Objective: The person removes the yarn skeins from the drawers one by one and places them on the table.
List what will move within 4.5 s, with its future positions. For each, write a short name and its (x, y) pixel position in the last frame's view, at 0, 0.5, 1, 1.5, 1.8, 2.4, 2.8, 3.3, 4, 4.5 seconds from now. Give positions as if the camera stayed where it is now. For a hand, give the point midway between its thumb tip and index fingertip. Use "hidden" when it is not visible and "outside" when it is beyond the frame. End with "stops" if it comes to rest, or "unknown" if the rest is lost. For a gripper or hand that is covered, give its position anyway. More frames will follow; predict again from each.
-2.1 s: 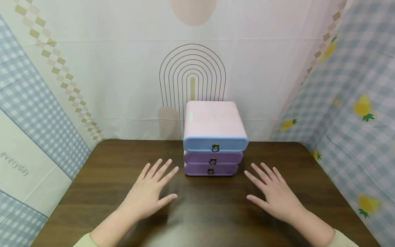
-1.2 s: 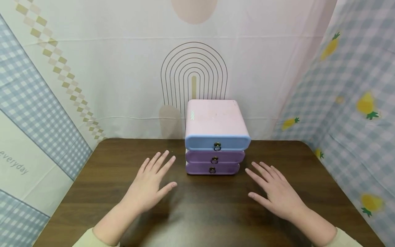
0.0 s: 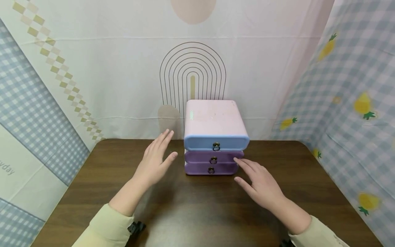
right hand: (236, 168) (229, 163) (225, 158) (221, 155) (219, 155) (216, 153) (215, 152) (215, 152) (215, 153) (216, 160)

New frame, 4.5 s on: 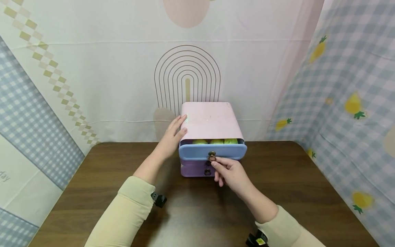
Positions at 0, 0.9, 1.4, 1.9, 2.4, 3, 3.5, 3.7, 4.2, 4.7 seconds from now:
blue plastic drawer with ring pull: (213, 150) (214, 167) (215, 172) stops
right hand: (211, 162) (214, 181) (214, 187) (215, 189) (219, 192) (226, 181) (234, 162) (237, 156) (236, 153) (233, 164)

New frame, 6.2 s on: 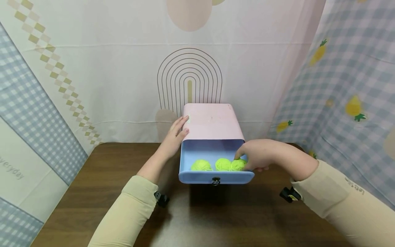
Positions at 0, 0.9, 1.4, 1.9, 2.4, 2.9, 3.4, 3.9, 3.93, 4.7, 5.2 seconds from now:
two-lobed neon green yarn bundle: (231, 165) (233, 162) (242, 150) (261, 148) (265, 165) (260, 173) stops
right hand: (239, 166) (241, 163) (251, 153) (267, 152) (270, 166) (266, 175) (265, 174) (266, 171) (266, 170) (266, 158) (259, 146)

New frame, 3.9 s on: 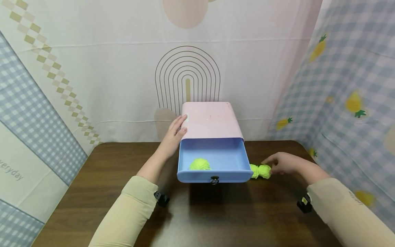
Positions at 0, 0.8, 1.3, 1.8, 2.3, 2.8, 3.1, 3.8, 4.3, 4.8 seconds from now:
oval neon green yarn ball: (200, 165) (200, 165) (200, 165) (200, 165) (200, 165) (200, 165) (200, 165) (201, 165) (205, 161) (215, 151)
right hand: (266, 169) (266, 157) (258, 144) (234, 148) (213, 158) (205, 164) (202, 165) (203, 168) (206, 163) (218, 153)

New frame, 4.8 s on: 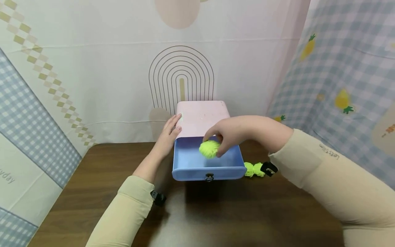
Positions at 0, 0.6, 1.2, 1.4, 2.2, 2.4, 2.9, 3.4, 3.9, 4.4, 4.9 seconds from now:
oval neon green yarn ball: (210, 149) (243, 144) (268, 160) (273, 163) (273, 169) stops
right hand: (212, 151) (244, 146) (269, 161) (275, 164) (273, 170) (274, 169) (276, 165) (270, 164) (264, 173) (252, 185) (232, 192)

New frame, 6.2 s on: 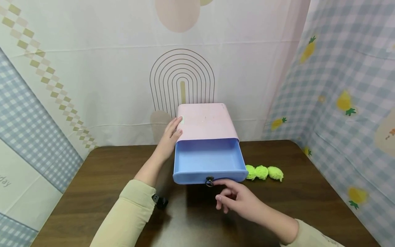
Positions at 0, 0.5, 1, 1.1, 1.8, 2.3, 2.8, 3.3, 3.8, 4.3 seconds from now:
blue plastic drawer with ring pull: (210, 172) (210, 172) (210, 172) (210, 172) (210, 172) (210, 172) (210, 165) (209, 152) (208, 145) (207, 145)
right hand: (215, 190) (211, 190) (210, 187) (209, 186) (209, 185) (209, 185) (209, 177) (208, 163) (207, 153) (207, 154)

